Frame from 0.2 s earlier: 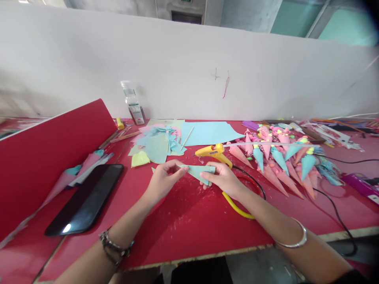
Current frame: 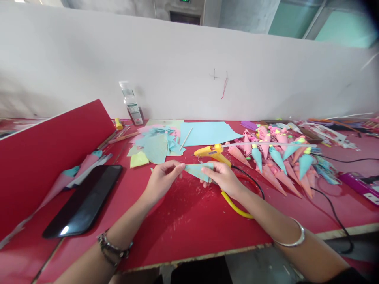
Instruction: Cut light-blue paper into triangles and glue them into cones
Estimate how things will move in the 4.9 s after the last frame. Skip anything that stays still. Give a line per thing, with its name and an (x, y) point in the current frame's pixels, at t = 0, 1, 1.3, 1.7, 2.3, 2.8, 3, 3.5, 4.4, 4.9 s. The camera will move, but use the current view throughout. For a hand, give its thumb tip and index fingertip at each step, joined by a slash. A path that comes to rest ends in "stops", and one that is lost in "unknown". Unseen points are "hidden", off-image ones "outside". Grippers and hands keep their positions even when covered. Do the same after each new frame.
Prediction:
light-blue folded paper cone: (200, 171) (199, 179) (199, 184) (200, 189) (199, 185) (197, 180) (194, 183) (193, 192) (195, 192) (199, 192)
left hand: (185, 164)/(181, 177) (190, 174)/(185, 189) (193, 179)/(191, 191) (194, 185)/(187, 195) (188, 178)/(182, 190) (180, 162)/(176, 168) (177, 160)/(172, 170) (174, 160)/(170, 176) (191, 181)/(185, 190) (194, 188)/(187, 194)
right hand: (202, 168)/(202, 175) (200, 172)/(202, 180) (197, 183)/(201, 189) (196, 186)/(195, 190) (198, 177)/(199, 186) (200, 173)/(200, 182) (199, 176)/(198, 184) (193, 186)/(190, 191) (193, 186)/(191, 191) (195, 183)/(195, 190)

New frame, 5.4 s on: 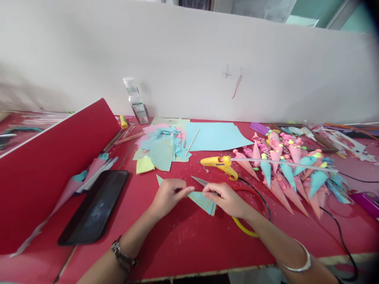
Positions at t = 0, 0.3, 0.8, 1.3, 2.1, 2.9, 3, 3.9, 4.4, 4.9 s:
light-blue folded paper cone: (204, 201) (203, 203) (192, 200) (159, 198) (141, 189) stops
light-blue fan-shaped paper piece: (162, 154) (162, 154) (162, 154) (162, 154) (161, 154) (158, 148) (153, 136) (183, 236) (182, 232) (183, 226)
left hand: (193, 187)/(182, 199) (194, 187)/(183, 204) (182, 182)/(173, 200) (144, 186)/(137, 195) (161, 167)/(162, 154) (152, 138)/(155, 133) (151, 139)/(152, 131) (180, 260)/(187, 224) (171, 247)/(190, 236) (177, 241)/(187, 237)
right hand: (204, 193)/(204, 200) (203, 194)/(204, 201) (203, 195)/(206, 204) (204, 197)/(205, 205) (204, 197)/(204, 205) (202, 201)/(201, 206) (202, 202)/(201, 207) (202, 236)/(195, 239) (202, 234)/(197, 237) (207, 241)/(201, 229)

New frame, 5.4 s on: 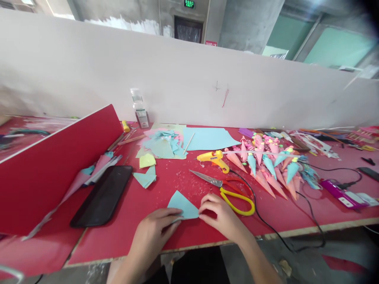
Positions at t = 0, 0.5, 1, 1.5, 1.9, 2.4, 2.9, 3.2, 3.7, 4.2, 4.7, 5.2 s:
left hand: (176, 220)/(182, 220) (177, 215)/(174, 219) (177, 215)/(175, 218) (177, 215)/(174, 217) (176, 214)/(169, 223) (173, 220)/(176, 219) (173, 224)/(174, 225) (172, 216)/(167, 225) (172, 216)/(164, 227) (173, 217)/(166, 226) (178, 213)/(170, 217) (165, 217)/(164, 211)
right hand: (201, 214)/(199, 215) (198, 209)/(197, 214) (207, 210)/(201, 211) (200, 210)/(199, 213) (199, 209)/(199, 214) (199, 212)/(198, 214) (199, 213)/(200, 218) (198, 211)/(201, 216) (197, 211)/(203, 215) (204, 212)/(198, 209) (189, 214)/(191, 212) (206, 209)/(198, 209)

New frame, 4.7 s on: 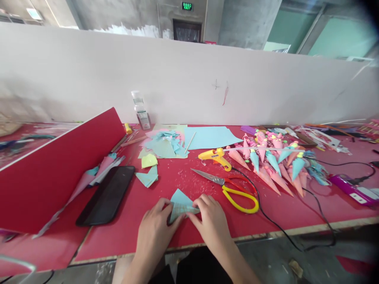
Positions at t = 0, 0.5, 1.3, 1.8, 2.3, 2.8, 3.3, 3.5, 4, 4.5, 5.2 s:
light-blue fan-shaped paper piece: (182, 204) (178, 208) (180, 212) (184, 227) (186, 232) (183, 222) stops
left hand: (180, 212)/(172, 216) (167, 216)/(166, 210) (160, 215)/(168, 205) (177, 250)/(181, 226) (181, 249)/(181, 235) (170, 237)/(174, 238) (171, 230)/(165, 237) (171, 230)/(165, 236) (169, 229)/(166, 232) (166, 230)/(174, 222) (165, 230)/(174, 221)
right hand: (191, 213)/(193, 210) (208, 207)/(199, 208) (180, 247)/(176, 215) (192, 253)/(183, 223) (193, 246)/(189, 236) (193, 231)/(189, 234) (187, 223)/(191, 227) (187, 222)/(190, 225) (190, 220)/(190, 222) (178, 229)/(186, 201) (209, 218)/(197, 202)

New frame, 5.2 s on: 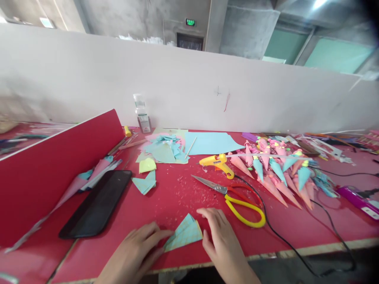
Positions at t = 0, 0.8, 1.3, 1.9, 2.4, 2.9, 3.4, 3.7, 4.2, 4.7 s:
light-blue fan-shaped paper piece: (185, 233) (184, 229) (188, 225) (183, 197) (187, 191) stops
yellow hot glue gun: (217, 162) (217, 162) (217, 162) (218, 162) (214, 173) (210, 182) (212, 177) (209, 183) stops
left hand: (164, 245)/(174, 235) (170, 254)/(174, 229) outside/(195, 236) (189, 234)/(188, 203) (181, 208)/(190, 192) (181, 210)/(188, 193) (178, 213)/(190, 198) stops
right hand: (214, 232)/(200, 213) (192, 235)/(186, 238) (228, 203)/(219, 203) (226, 168)/(220, 163) (217, 184)/(220, 172) (218, 190)/(219, 185) (220, 185)/(221, 181) (219, 191)/(220, 187) (221, 191)/(220, 187) (221, 188)/(220, 186)

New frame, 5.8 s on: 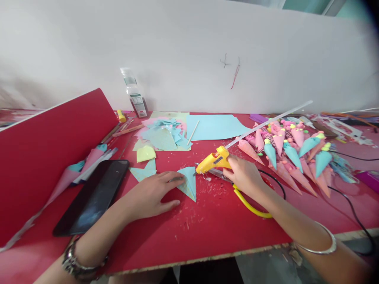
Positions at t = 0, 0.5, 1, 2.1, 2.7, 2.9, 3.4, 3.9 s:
light-blue fan-shaped paper piece: (188, 181) (188, 182) (188, 180) (180, 188) (178, 184) stops
yellow hot glue gun: (214, 161) (212, 160) (223, 150) (231, 153) (218, 166) (218, 164) stops
left hand: (177, 200)/(187, 183) (176, 193)/(186, 184) (176, 189)/(186, 186) (179, 179)/(177, 161) (179, 174)/(179, 161) (178, 173)/(178, 159) (178, 175)/(179, 162) (177, 173)/(177, 164)
right hand: (225, 167)/(224, 161) (224, 166)/(222, 160) (224, 159)/(230, 148) (225, 164)/(234, 153) (224, 171)/(225, 166) stops

